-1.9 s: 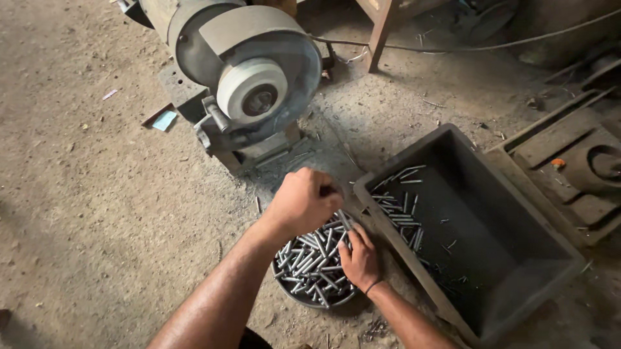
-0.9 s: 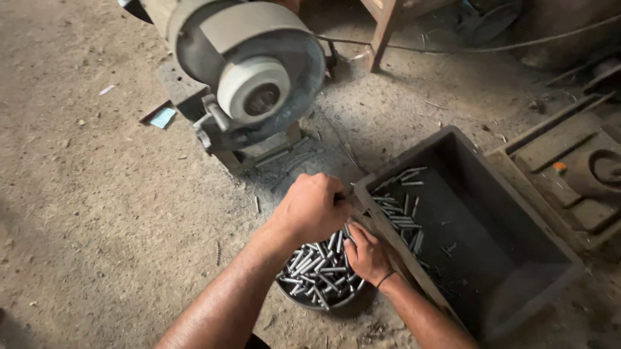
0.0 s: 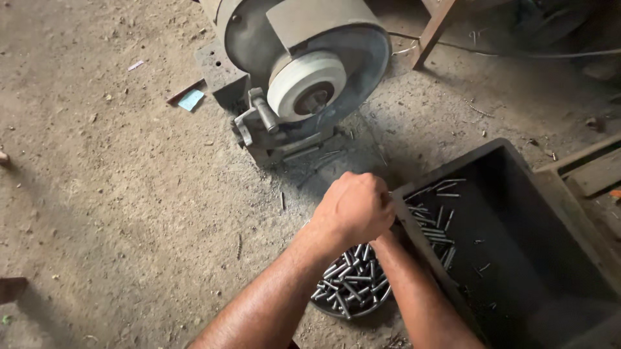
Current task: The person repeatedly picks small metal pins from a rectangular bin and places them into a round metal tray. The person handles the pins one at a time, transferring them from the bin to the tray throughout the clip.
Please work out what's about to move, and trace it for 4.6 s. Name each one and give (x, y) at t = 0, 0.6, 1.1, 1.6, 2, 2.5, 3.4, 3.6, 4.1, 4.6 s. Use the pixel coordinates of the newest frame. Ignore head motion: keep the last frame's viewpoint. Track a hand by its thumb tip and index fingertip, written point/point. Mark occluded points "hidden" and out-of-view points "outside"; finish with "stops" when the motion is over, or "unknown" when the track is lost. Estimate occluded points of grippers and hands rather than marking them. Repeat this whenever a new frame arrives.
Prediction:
handful of metal pins: hidden hidden hidden hidden hidden hidden hidden hidden (428, 211) (447, 220)
left hand: (389, 203)/(381, 204) (395, 202)/(384, 204) (396, 206)/(389, 211) (405, 207)/(395, 209) (393, 205)/(383, 207) (399, 209)/(390, 212) (399, 215)/(390, 213) (398, 217)/(393, 215) (402, 213)/(395, 214) (401, 218)/(394, 218)
right hand: (346, 190)/(354, 175) (327, 222)/(334, 199) (293, 219)/(297, 215) (297, 219)/(299, 207) (289, 229)/(289, 207) (337, 283)/(330, 276) (421, 230)/(414, 200) (417, 219)/(404, 199) (428, 220)/(431, 216) (462, 220)/(448, 207)

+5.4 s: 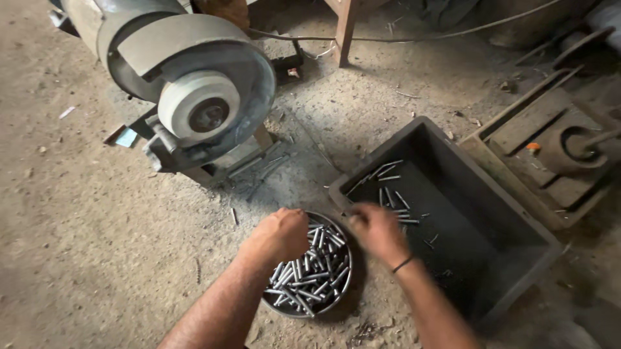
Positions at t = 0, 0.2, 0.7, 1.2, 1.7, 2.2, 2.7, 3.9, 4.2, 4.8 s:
handful of metal pins: hidden hidden hidden (420, 212) (367, 220) (434, 204) (433, 204) (417, 244) (433, 222) hidden
left hand: (296, 237)/(296, 235) (293, 239)/(293, 238) (294, 238)/(294, 235) (300, 238)/(299, 236) (299, 238)/(299, 234) (299, 238)/(300, 234) (298, 239)/(297, 233) (313, 241)/(312, 239) (314, 237)/(314, 230) (295, 232)/(294, 230)
right hand: (356, 221)/(353, 211) (409, 203)/(417, 192) (398, 211)/(397, 210) (428, 208)/(415, 194) (382, 219)/(365, 197) (441, 191)/(439, 191) (417, 206)/(427, 205) (428, 248)/(420, 239) (426, 213)/(420, 213) (283, 290)/(281, 254)

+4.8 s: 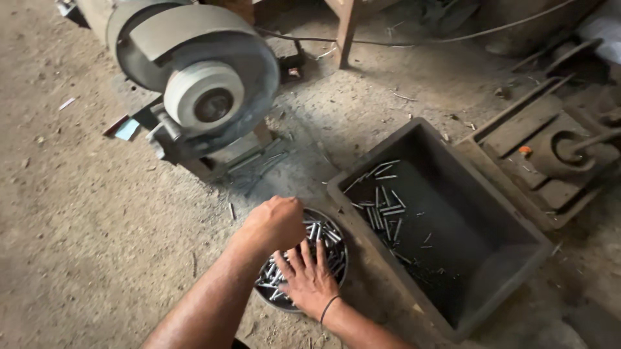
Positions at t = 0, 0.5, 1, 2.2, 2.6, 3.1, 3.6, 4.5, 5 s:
bunch of metal pins: hidden hidden hidden (278, 166) (304, 172) (313, 184) (315, 189) (323, 188) (321, 191)
handful of metal pins: hidden hidden hidden hidden hidden (411, 230) (393, 245) (412, 235) (423, 229)
left hand: (292, 227)/(291, 226) (289, 226)/(288, 225) (290, 225)/(288, 222) (276, 138)/(277, 161) (317, 173)/(316, 172) (320, 189)/(319, 185) (323, 194)/(322, 186) (327, 192)/(330, 186) (322, 193)/(325, 189)
right hand: (278, 286)/(278, 250) (383, 187)/(395, 182) (391, 196)/(398, 185) (394, 187)/(396, 182) (410, 223)/(396, 211) (419, 241)/(408, 216) (400, 251)/(397, 232) (406, 243)/(401, 230) (421, 228)/(419, 212)

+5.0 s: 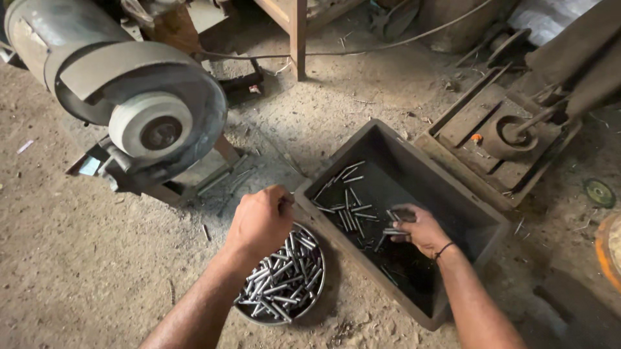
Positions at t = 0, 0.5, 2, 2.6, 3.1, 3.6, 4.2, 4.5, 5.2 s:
handful of metal pins: (396, 225) (380, 231) hidden hidden hidden hidden hidden hidden hidden
left hand: (285, 204)/(289, 200) (286, 207)/(291, 202) (258, 235)/(259, 234) (253, 280)/(231, 265) unknown
right hand: (394, 224)/(390, 209) (387, 241)/(381, 236) (285, 269)/(283, 256) (273, 289)/(270, 265) unknown

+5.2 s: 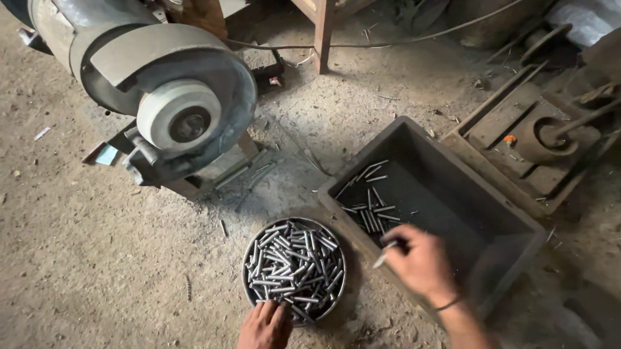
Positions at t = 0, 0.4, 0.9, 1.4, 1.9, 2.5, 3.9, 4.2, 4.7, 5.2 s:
handful of metal pins: (387, 250) (332, 284) hidden hidden hidden hidden hidden hidden hidden hidden
left hand: (288, 318)/(287, 300) (289, 319)/(292, 303) (292, 309)/(287, 297) (258, 288)/(253, 276) (273, 224)/(271, 207) (471, 237)/(482, 220) (352, 159)/(345, 154) (358, 156)/(341, 149) (386, 197)/(371, 189) (349, 173)/(350, 172)
right hand: (389, 248)/(386, 241) (331, 289)/(328, 275) (378, 231)/(379, 224) (338, 262)/(342, 258) (357, 257)/(361, 252) unknown

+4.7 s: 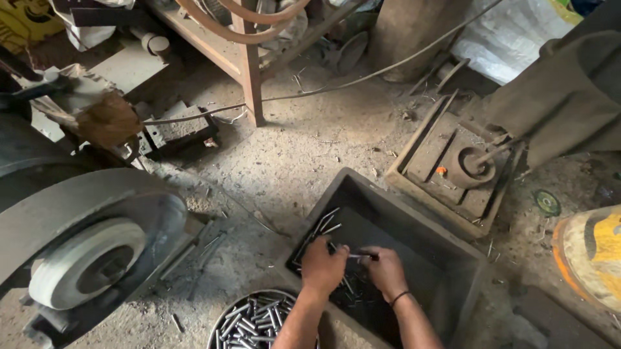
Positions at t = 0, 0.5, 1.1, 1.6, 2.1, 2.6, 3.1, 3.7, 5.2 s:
handful of metal pins: hidden hidden hidden hidden hidden (375, 245) hidden hidden (330, 233)
left hand: (344, 246)/(328, 238) (303, 230)/(304, 227) (305, 228)/(305, 225) (305, 231)/(304, 224) (306, 231)/(307, 225) (301, 231)/(302, 226) (301, 233)/(301, 226) (294, 232)/(294, 224) (251, 281)/(254, 268)
right hand: (363, 257)/(360, 249) (346, 265)/(349, 258) (342, 263)/(342, 257) (350, 279)/(345, 268) (356, 276)/(352, 264) (371, 253)/(369, 240) (340, 273)/(342, 273) (322, 248)/(332, 244) (333, 242)/(336, 235)

